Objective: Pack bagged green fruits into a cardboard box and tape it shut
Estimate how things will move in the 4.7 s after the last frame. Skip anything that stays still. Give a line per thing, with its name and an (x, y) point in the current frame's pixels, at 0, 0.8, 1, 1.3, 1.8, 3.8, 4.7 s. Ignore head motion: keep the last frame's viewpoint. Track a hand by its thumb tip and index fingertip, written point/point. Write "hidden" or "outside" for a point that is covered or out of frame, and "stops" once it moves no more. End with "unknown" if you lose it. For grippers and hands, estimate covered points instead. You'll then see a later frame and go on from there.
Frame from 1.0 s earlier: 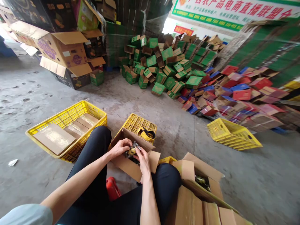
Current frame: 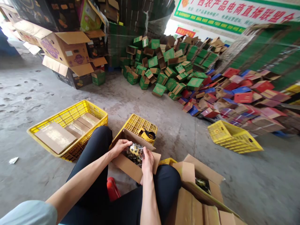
green fruit in clear bag: (135, 150) (134, 146) (131, 145) (134, 148) (135, 148) hidden hidden
left hand: (132, 142)/(130, 147) (130, 138)/(133, 145) (132, 144)/(133, 143) (133, 150)/(136, 146) (133, 147)/(134, 142) unknown
right hand: (145, 147)/(142, 151) (136, 151)/(134, 150) (134, 152)/(130, 151) (142, 147)/(141, 145) (142, 148)/(142, 148) (141, 153)/(137, 155) (142, 147)/(140, 148)

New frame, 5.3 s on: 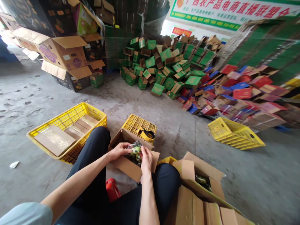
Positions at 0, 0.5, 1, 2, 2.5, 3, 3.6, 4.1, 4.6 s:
green fruit in clear bag: (136, 149) (128, 141) (126, 151) hidden hidden hidden hidden hidden hidden
green fruit in clear bag: hidden hidden hidden (135, 147) (135, 147) (134, 150) (136, 151) (129, 142) (127, 148)
left hand: (133, 151)/(134, 148) (129, 144)/(128, 144) (124, 149)/(125, 148) (132, 148)/(135, 145) (132, 149)/(135, 146) (131, 147)/(134, 145) (132, 152)/(135, 148) (128, 143)/(127, 141) (125, 150)/(124, 150)
right hand: (142, 146)/(141, 146) (142, 146)/(140, 146) (143, 151)/(140, 149) (140, 148)/(141, 144) (140, 148)/(139, 145) (142, 146)/(140, 146) (145, 146)/(142, 147) (139, 150)/(136, 150) (131, 157)/(129, 162)

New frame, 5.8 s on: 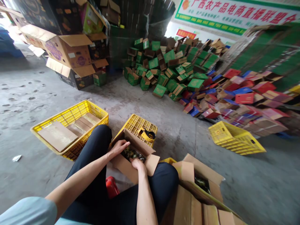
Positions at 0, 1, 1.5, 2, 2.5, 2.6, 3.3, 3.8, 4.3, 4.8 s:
green fruit in clear bag: hidden (134, 146) (136, 149) (136, 149) (136, 148) (137, 147) (133, 145) (132, 147) (133, 148) (127, 143)
left hand: (130, 142)/(126, 147) (132, 147)/(132, 142) (132, 146)/(133, 148) (132, 146)/(134, 146) (132, 145)/(132, 148) (132, 144)/(133, 145) (131, 142)/(134, 146) (132, 148)/(135, 146) (133, 149)/(136, 147) (131, 148)/(128, 143)
right hand: (128, 159)/(131, 156) (143, 147)/(140, 148) (144, 147)/(142, 148) (144, 148)/(142, 147) (145, 147)/(143, 146) (145, 147)/(144, 146) (133, 151)/(132, 151) (138, 148)/(138, 146) (137, 148)/(136, 148) (137, 157)/(136, 155)

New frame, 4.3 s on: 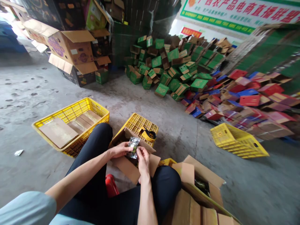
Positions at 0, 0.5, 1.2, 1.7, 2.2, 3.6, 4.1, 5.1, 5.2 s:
green fruit in clear bag: (134, 148) (128, 143) hidden hidden hidden hidden hidden hidden hidden
left hand: (133, 149)/(137, 147) (131, 147)/(128, 142) (133, 145)/(133, 140) (134, 148)/(136, 144) (134, 145)/(136, 148) (132, 147)/(134, 140) (132, 150)/(135, 141) (129, 140)/(130, 136) (129, 140)/(129, 136)
right hand: (138, 148)/(137, 147) (138, 157)/(136, 154) (141, 151)/(141, 151) (143, 147)/(142, 147) (145, 147)/(144, 147) (147, 149)/(146, 143) (143, 147)/(146, 141) (138, 159)/(138, 149) (135, 156)/(135, 149)

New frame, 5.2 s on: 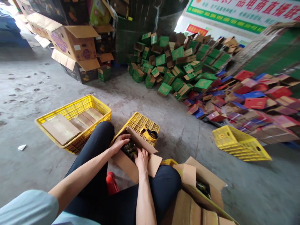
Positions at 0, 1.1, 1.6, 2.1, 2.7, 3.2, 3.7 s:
left hand: (131, 139)/(131, 135) (128, 148)/(133, 144) (125, 147)/(131, 144) (126, 148)/(129, 147) (128, 146)/(130, 144) (128, 157)/(131, 154) (127, 156)/(127, 154)
right hand: (137, 155)/(136, 148) (136, 149)/(136, 147) (142, 152)/(141, 145) (141, 152)/(141, 145) (138, 154)/(136, 146) (143, 158)/(140, 154) (140, 160)/(137, 160)

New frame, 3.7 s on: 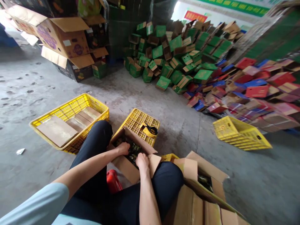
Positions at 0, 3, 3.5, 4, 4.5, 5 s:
open brown cardboard box: (134, 154) (134, 154) (130, 154) (135, 143) stops
left hand: (127, 154)/(127, 152) (126, 152)/(129, 149) (122, 133)/(124, 125) (120, 128)/(120, 129) (121, 132)/(123, 128) (121, 136)/(123, 132)
right hand: (140, 157)/(138, 157) (137, 157)/(134, 152) (150, 152)/(149, 149) (157, 149)/(157, 139) (157, 148)/(165, 141) unknown

